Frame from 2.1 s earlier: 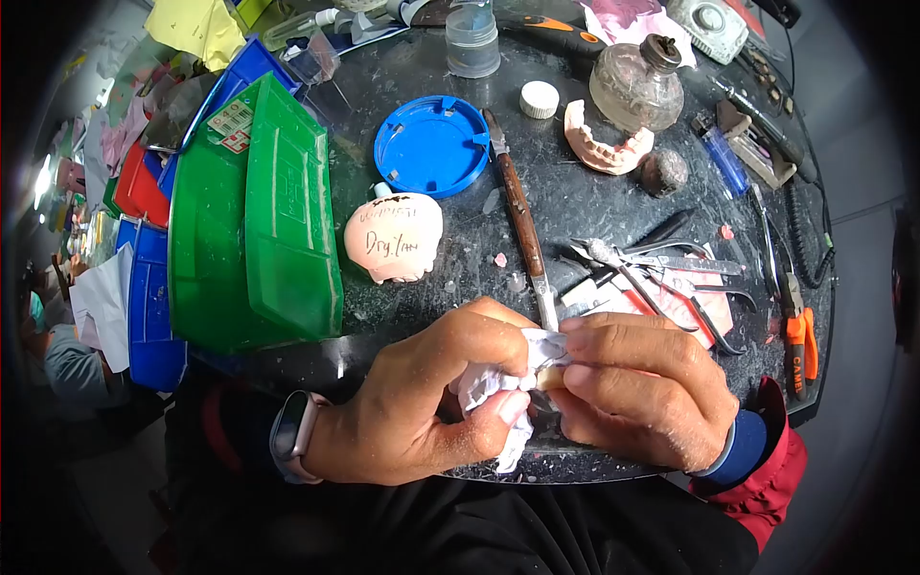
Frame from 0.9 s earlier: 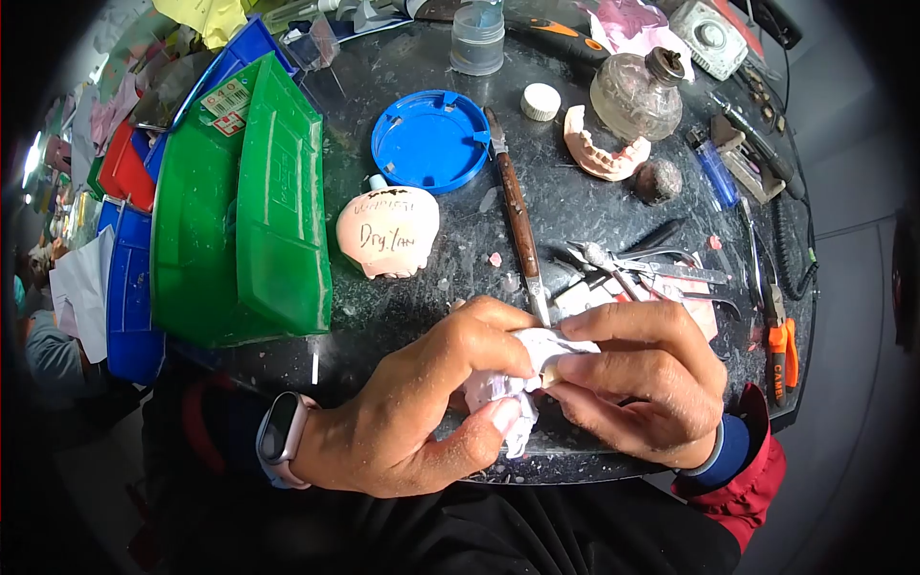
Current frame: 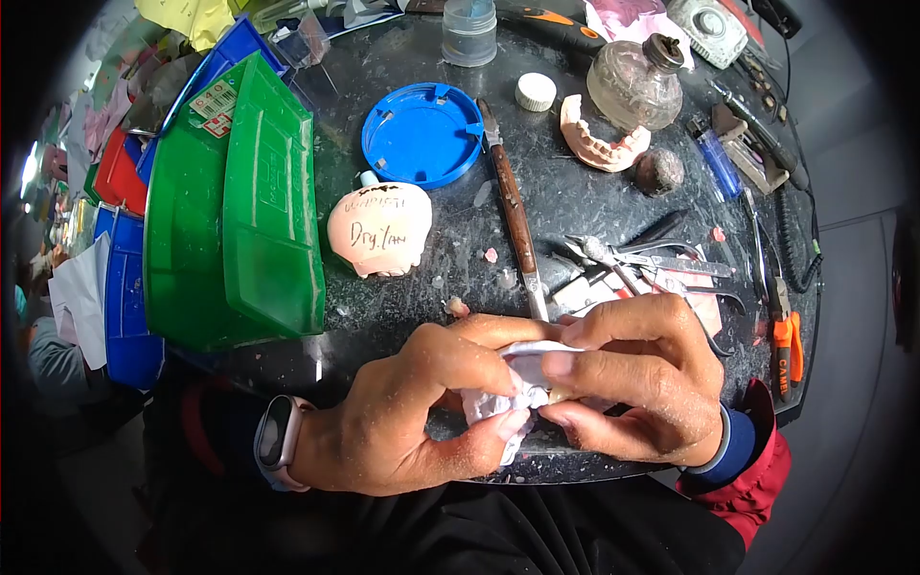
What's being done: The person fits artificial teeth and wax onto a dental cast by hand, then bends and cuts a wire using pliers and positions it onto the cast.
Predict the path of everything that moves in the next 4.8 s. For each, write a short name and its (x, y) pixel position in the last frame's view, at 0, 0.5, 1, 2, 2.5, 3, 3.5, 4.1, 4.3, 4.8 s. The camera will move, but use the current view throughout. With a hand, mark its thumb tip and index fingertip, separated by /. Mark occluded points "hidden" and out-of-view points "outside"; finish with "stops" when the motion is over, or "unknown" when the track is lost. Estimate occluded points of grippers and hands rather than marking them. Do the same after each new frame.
blue-grey dental cast with wax and teeth: (520, 384) (524, 385) (528, 380) (524, 382) (529, 386) (522, 377) (530, 376) (516, 370) (513, 365) (495, 369)
left hand: (516, 428)/(509, 375) (510, 433)/(512, 387) (509, 436)/(525, 388) (490, 424)/(508, 328) (503, 421)/(515, 342) (475, 404)/(501, 334) (488, 407)/(494, 328) (470, 387)/(485, 324) (489, 390)/(503, 314) (495, 412)/(513, 325)
right hand: (543, 419)/(550, 372) (543, 421)/(546, 384) (540, 423)/(544, 389) (547, 415)/(593, 364) (552, 444)/(584, 407) (547, 429)/(557, 391) (546, 416)/(588, 366) (528, 443)/(581, 365) (521, 431)/(578, 354) (514, 437)/(562, 362)

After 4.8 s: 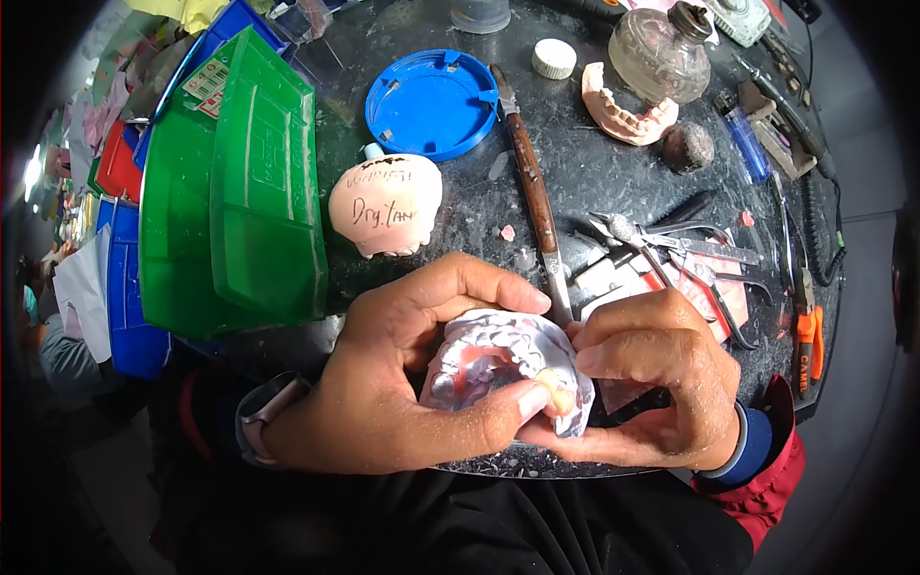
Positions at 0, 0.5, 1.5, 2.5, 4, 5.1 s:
blue-grey dental cast with wax and teeth: (510, 362) (511, 381) (505, 394) (501, 394) (586, 400) (553, 380)
left hand: (508, 409)/(531, 312) (502, 441)/(522, 331) (512, 443)/(525, 367) (513, 428)/(515, 335) (508, 476)/(570, 293) (511, 470)/(505, 312)
right hand: (528, 434)/(585, 359) (550, 440)/(580, 394) (534, 455)/(557, 401) (538, 448)/(561, 398) (605, 406)/(661, 337) (619, 386)/(650, 326)

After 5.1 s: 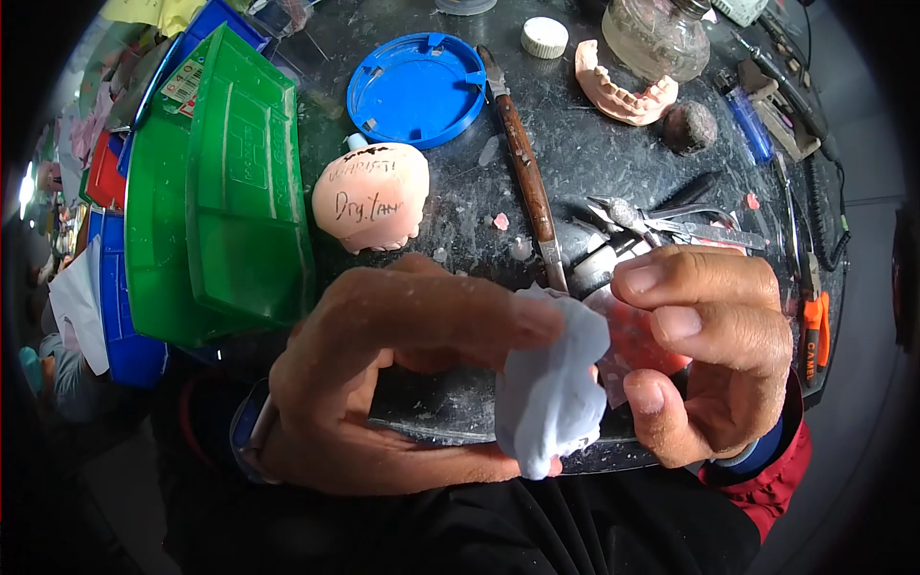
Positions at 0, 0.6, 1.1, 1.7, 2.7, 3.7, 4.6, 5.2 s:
blue-grey dental cast with wax and teeth: (552, 381) (531, 388) (526, 383) (530, 343) (470, 316) stops
small bent wire clasp: hidden hidden hidden (589, 420) (523, 547) outside outside outside
pointed steel bending pliers: (715, 267) (715, 267) (715, 267) (715, 267) (715, 267) outside outside outside
left hand: (511, 473)/(495, 312) (535, 448)/(461, 341) (527, 425)/(484, 353) (518, 422)/(491, 242) (481, 546)/(491, 554) outside outside outside
right hand: (624, 387)/(657, 325) (604, 444)/(656, 369) (561, 440)/(598, 421) (574, 388)/(617, 413) (541, 536)/(545, 558) outside outside outside

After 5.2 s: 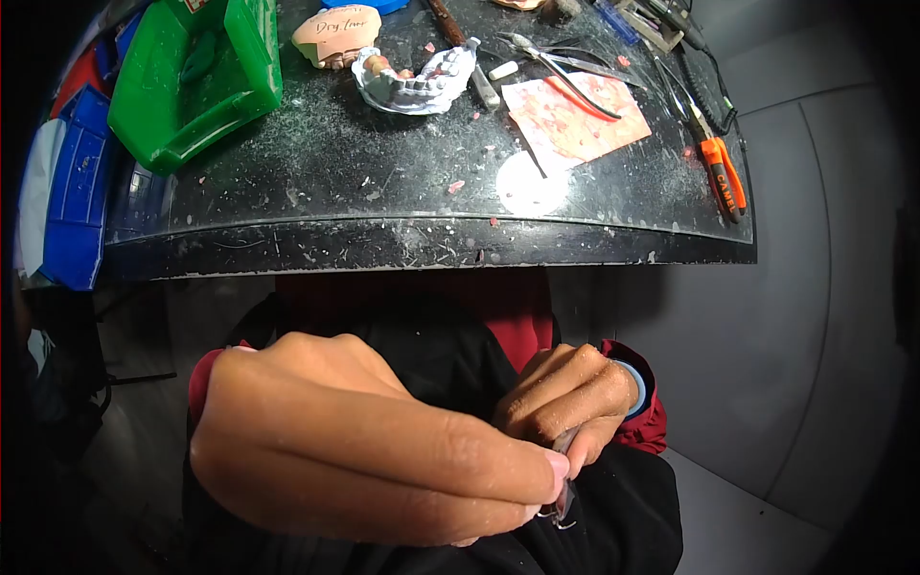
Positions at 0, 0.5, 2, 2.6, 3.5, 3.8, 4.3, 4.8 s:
small bent wire clasp: (555, 519) (555, 514) (557, 531) (543, 506) (517, 469) (500, 463) (509, 454) (510, 441)
pointed steel bending pliers: (565, 460) (567, 459) (569, 496) (557, 461) (535, 420) (524, 416) (530, 400) (531, 398)
left hand: (492, 493)/(519, 487) (492, 488)/(490, 488) (517, 529)/(537, 491) (511, 490)/(492, 473) (474, 457)/(465, 453) (466, 450)/(435, 458) (474, 434)/(469, 432) (477, 423)/(472, 421)
right hand: (556, 484)/(535, 450) (548, 474)/(549, 430) (547, 475)/(543, 410) (538, 459)/(550, 412) (522, 435)/(537, 386) (516, 433)/(536, 386) (507, 422)/(526, 374) (506, 418)/(526, 369)

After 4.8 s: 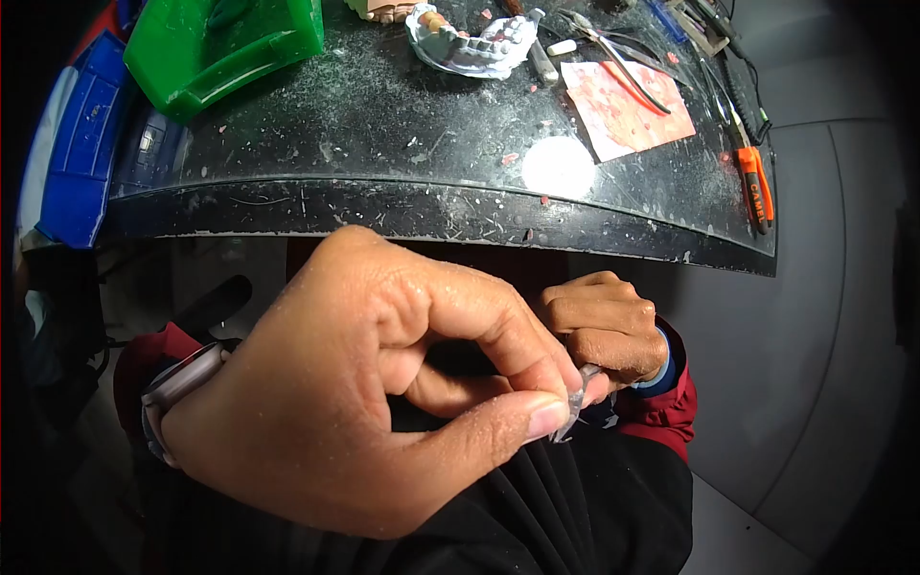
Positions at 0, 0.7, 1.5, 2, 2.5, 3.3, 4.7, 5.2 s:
small bent wire clasp: (559, 437) (578, 420) (664, 437) (689, 445) (635, 519) (598, 550) (582, 535) (616, 258)
pointed steel bending pliers: (581, 391) (617, 349) (616, 142) stops
steel wire cutters: (614, 55) (614, 55) (641, 32) (880, 187) (682, 409) hidden hidden (733, 124)
left hand: (543, 419)/(539, 417) (556, 404)/(540, 400) (626, 424)/(561, 354) (629, 432)/(633, 394) (584, 499)/(596, 477) (563, 537)/(592, 520) (558, 510)/(572, 500) (512, 218)/(516, 246)
right hand: (547, 411)/(568, 360) (594, 347)/(617, 309) (646, 64)/(653, 50) unknown

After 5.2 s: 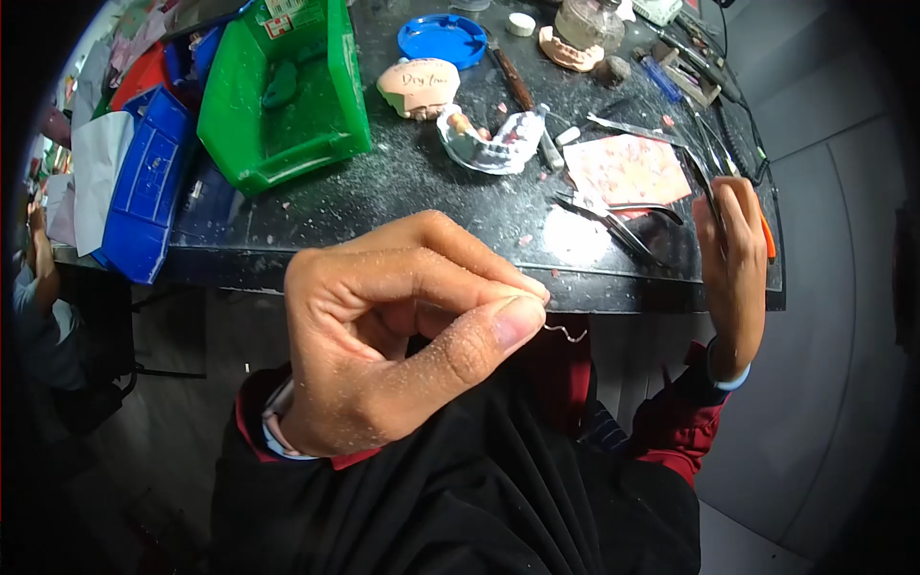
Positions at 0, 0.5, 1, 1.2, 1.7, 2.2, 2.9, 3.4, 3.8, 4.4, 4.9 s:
blue-grey dental cast with wax and teeth: (490, 145) (490, 145) (490, 145) (490, 145) (513, 140) (522, 136) (533, 150) (533, 145) (534, 146) (536, 141) (538, 131)
small bent wire clasp: (566, 333) (536, 252) (548, 212) (552, 200) (559, 176) (549, 206) hidden hidden hidden hidden hidden
steel wire cutters: (707, 194) (641, 132) hidden hidden hidden hidden hidden hidden hidden hidden hidden
left hand: (503, 314)/(508, 327) (503, 263)/(508, 258) (451, 181)/(458, 78) (451, 192)/(460, 93) (482, 212)/(495, 111) (511, 239)/(515, 69) (488, 213)/(507, 186) (499, 200)/(507, 180) (501, 198)/(518, 172) (512, 205)/(530, 153) (494, 185)/(518, 154)
right hand: (703, 207)/(710, 201) (595, 277)/(616, 224) (575, 152)/(568, 123) (560, 131)/(556, 111) (557, 174)/(559, 156) (547, 188)/(552, 164) (576, 195)/(564, 177) (568, 194)/(560, 166) (574, 198)/(569, 165) (568, 198)/(571, 164) (569, 185)/(580, 158)

